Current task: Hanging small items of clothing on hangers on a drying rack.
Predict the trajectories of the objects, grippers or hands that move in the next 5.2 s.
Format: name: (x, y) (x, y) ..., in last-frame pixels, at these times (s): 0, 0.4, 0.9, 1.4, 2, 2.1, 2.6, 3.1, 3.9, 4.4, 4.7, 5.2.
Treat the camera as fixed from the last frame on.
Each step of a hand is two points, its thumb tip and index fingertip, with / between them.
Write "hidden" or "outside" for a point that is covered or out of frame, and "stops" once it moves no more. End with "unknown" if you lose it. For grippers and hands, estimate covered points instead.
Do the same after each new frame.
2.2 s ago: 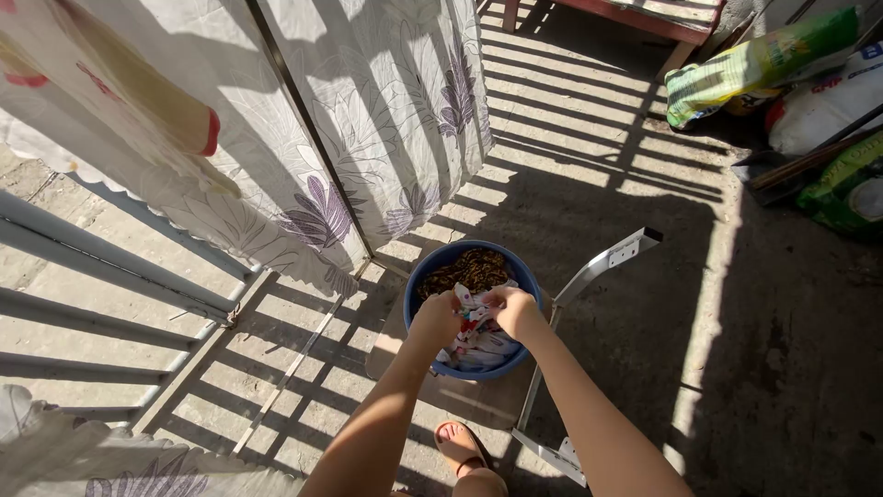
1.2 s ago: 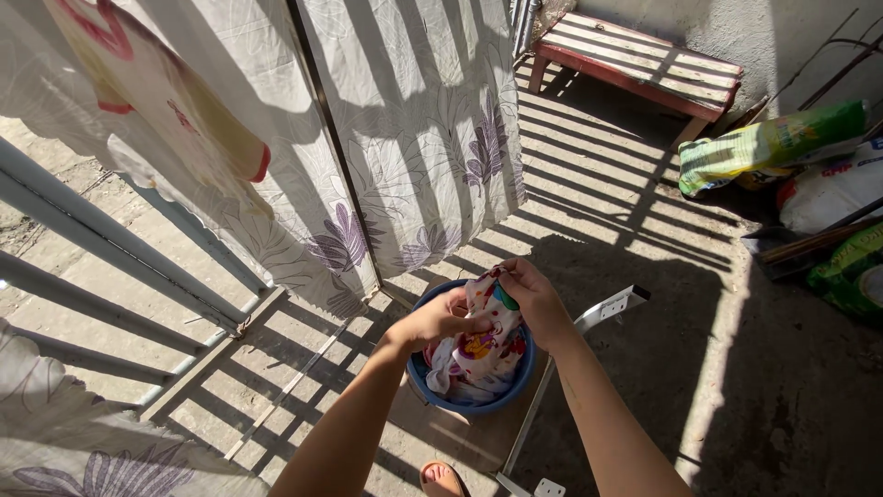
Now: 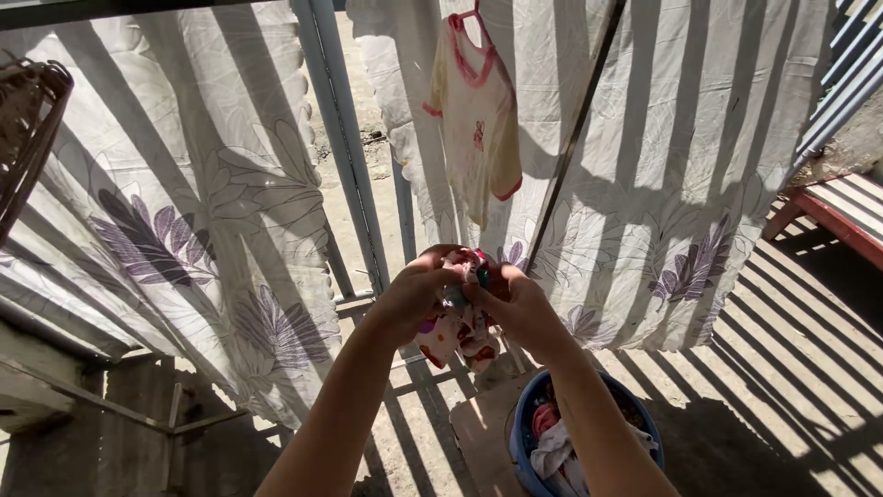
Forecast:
colorful cartoon-print shorts: (459, 311) (341, 330) (276, 335) (249, 326) (231, 311) (218, 316) (13, 415) outside outside outside (215, 365) (297, 309)
purple plastic hanger: hidden outside outside outside outside outside outside outside outside outside (217, 128) (358, 187)
left hand: (460, 269)/(471, 254) (265, 283)/(273, 263) (236, 300)/(255, 276) (210, 299)/(220, 290) (190, 302)/(201, 277) (164, 304)/(177, 282) outside outside outside (19, 344)/(65, 334) (180, 282)/(227, 248) (315, 244)/(332, 226)
right hand: (471, 286)/(469, 284) (397, 284)/(398, 267) (329, 311)/(294, 257) (308, 260)/(302, 241) (294, 258)/(274, 242) (286, 267)/(268, 265) (55, 331)/(53, 337) outside outside outside (262, 216)/(249, 194) (367, 245)/(366, 235)

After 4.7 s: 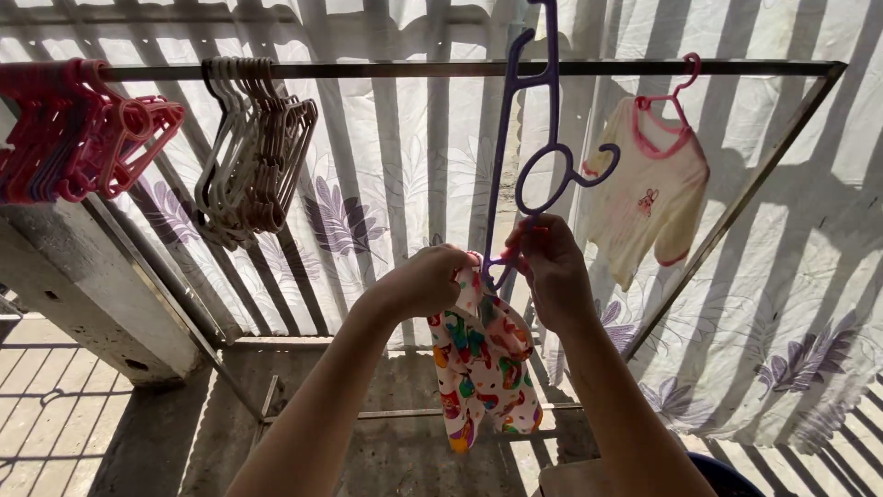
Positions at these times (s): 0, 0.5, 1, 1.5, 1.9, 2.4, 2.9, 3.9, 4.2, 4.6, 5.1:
colorful cartoon-print shorts: (480, 366) (525, 328) (560, 311) (578, 337) (553, 316) (572, 323) (624, 285) (607, 196) (618, 196) stops
purple plastic hanger: (531, 166) (616, 231) (585, 250) (593, 259) (582, 240) (590, 241) (644, 190) (640, 122) (641, 113) stops
left hand: (444, 286)/(479, 264) (542, 274)/(556, 260) (480, 249)/(487, 247) (555, 264)/(556, 261) (531, 243)/(541, 238) (530, 241)/(553, 232) (582, 173)/(584, 148) (639, 214)/(617, 197) (702, 410)/(704, 413) outside outside
right hand: (524, 242)/(524, 222) (596, 283)/(600, 274) (666, 295)/(653, 262) (658, 283)/(647, 263) (668, 284)/(660, 273) (660, 293)/(653, 272) (738, 238)/(719, 237) (658, 222)/(673, 205) (780, 408)/(762, 398) outside outside

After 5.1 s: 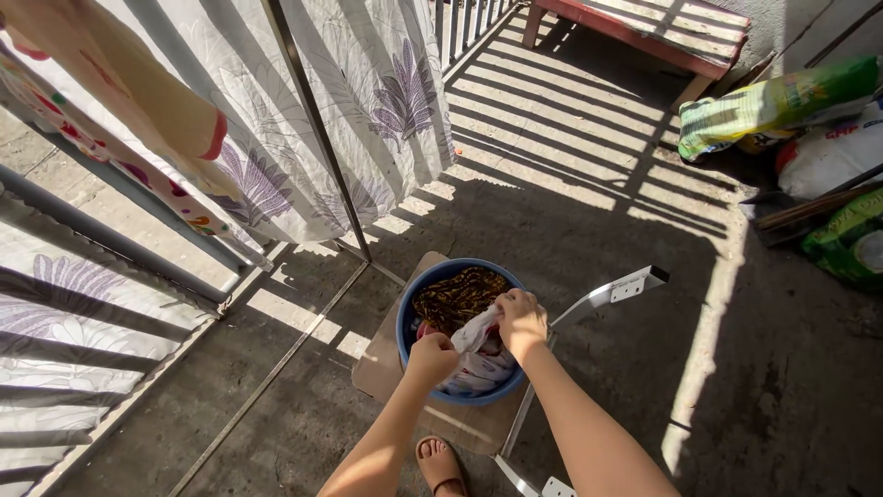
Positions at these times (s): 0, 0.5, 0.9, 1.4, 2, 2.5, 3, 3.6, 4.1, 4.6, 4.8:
white 'I love Mama' tank top: (476, 335) (354, 301) outside outside outside outside outside outside outside outside outside
left hand: (450, 352)/(451, 350) (311, 328)/(313, 307) outside outside outside outside outside outside outside outside outside
right hand: (499, 316)/(499, 299) (415, 250)/(407, 253) (40, 358)/(50, 361) outside outside outside outside (46, 381)/(63, 383) outside outside outside

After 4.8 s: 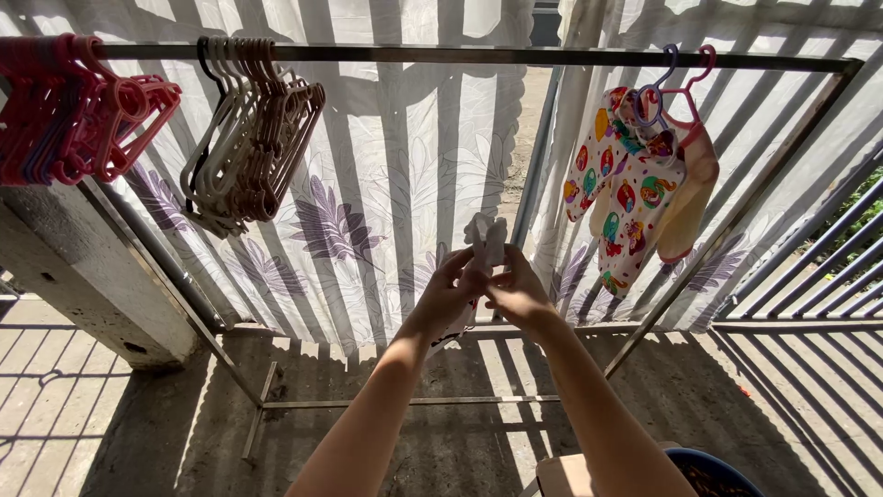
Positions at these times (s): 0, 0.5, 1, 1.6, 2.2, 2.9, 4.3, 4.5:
white 'I love Mama' tank top: (476, 269) (466, 296) (443, 308) (420, 331) (237, 353) (187, 322) (446, 309) (467, 293)
coral-red plastic hanger: (135, 119) (135, 119) (135, 119) (135, 119) (135, 119) (150, 114) (538, 206) (604, 265)
left hand: (485, 271)/(486, 245) (411, 245)/(416, 249) (392, 240)/(401, 239) (377, 278)/(367, 278) (196, 269)/(201, 250) (140, 254)/(143, 239) (414, 247)/(416, 222) (441, 252)/(447, 198)
right hand: (474, 275)/(491, 254) (500, 251)/(492, 264) (517, 243)/(506, 232) (481, 249)/(476, 227) (241, 245)/(238, 249) (127, 136)/(138, 146) (591, 226)/(586, 213) (655, 293)/(648, 282)

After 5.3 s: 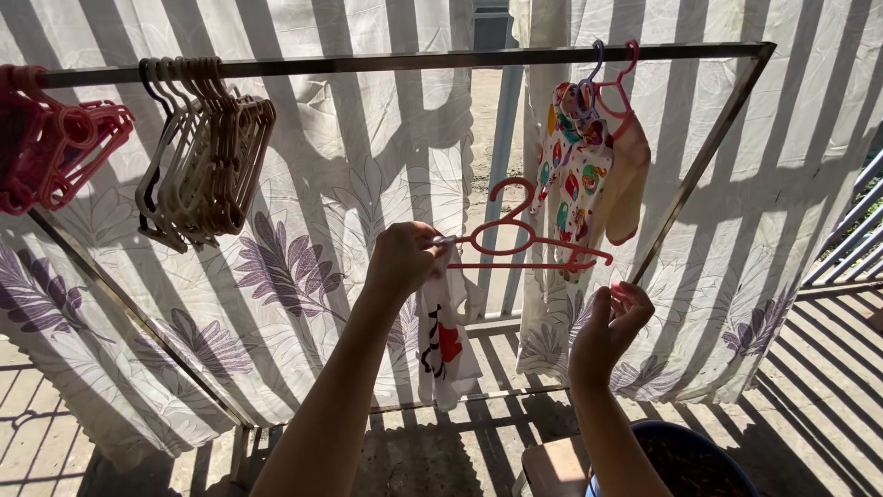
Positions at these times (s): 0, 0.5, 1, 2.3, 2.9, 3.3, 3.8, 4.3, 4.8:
colorful cartoon-print shorts: (575, 173) (575, 173) (575, 173) (575, 173) (575, 173) (575, 173) (575, 173) (575, 173) (582, 198)
white 'I love Mama' tank top: (444, 331) (392, 328) (401, 315) (439, 317) (453, 321) (467, 298) (501, 251) (530, 208) (522, 215)
coral-red plastic hanger: (505, 242) (433, 239) (379, 246) (409, 248) (414, 227) (435, 202) (504, 95) (562, 56) (554, 47)
left hand: (442, 247)/(441, 240) (373, 246)/(376, 237) (342, 248)/(340, 242) (380, 256)/(381, 258) (396, 229)/(399, 233) (423, 205)/(425, 204) (516, 162)/(506, 130) (566, 126)/(562, 107) (558, 92)/(567, 57)
right hand: (602, 291)/(623, 283) (434, 297)/(432, 302) (490, 262)/(460, 266) (509, 251)/(515, 233) (514, 257)/(518, 235) (528, 244)/(529, 238) (566, 180)/(571, 179) (593, 141)/(591, 142) (573, 146)/(603, 145)

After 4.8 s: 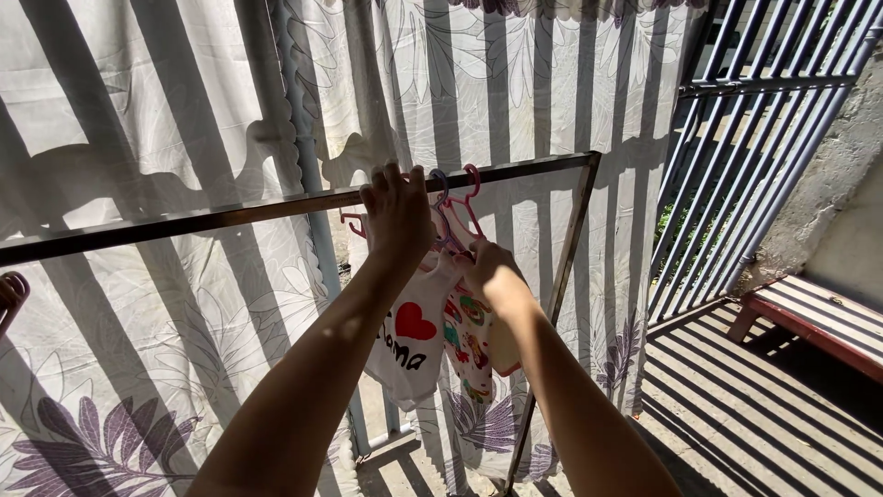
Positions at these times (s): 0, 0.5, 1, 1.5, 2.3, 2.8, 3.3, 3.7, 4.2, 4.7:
colorful cartoon-print shorts: (469, 331) (487, 327) (627, 423) (606, 314) (576, 306) (589, 318) stops
purple plastic hanger: (444, 218) (465, 208) (602, 343) (594, 233) (565, 203) (576, 210) hidden hidden hidden hidden
white 'I love Mama' tank top: (410, 331) (423, 308) (452, 312) (481, 290) stops
coral-red plastic hanger: (379, 225) (423, 220) (456, 215) (523, 183) (523, 183) (523, 183) hidden hidden hidden hidden
cream baby shirt with pink trim: (502, 338) (502, 338) (502, 338) (500, 308) (545, 300) stops
pink plastic hanger: (466, 204) (466, 204) (466, 204) (479, 204) (534, 193) (541, 207) hidden hidden hidden hidden
left hand: (414, 203)/(414, 168) (423, 187)/(424, 190) (473, 188)/(479, 163) (513, 236)/(487, 225) (565, 226)/(541, 199) (594, 436)/(598, 418) outside outside outside outside
right hand: (445, 251)/(475, 242) (510, 257)/(508, 251) (663, 378)/(662, 376) (638, 267)/(642, 267) (591, 247)/(595, 221) (639, 418)/(637, 404) outside outside outside outside

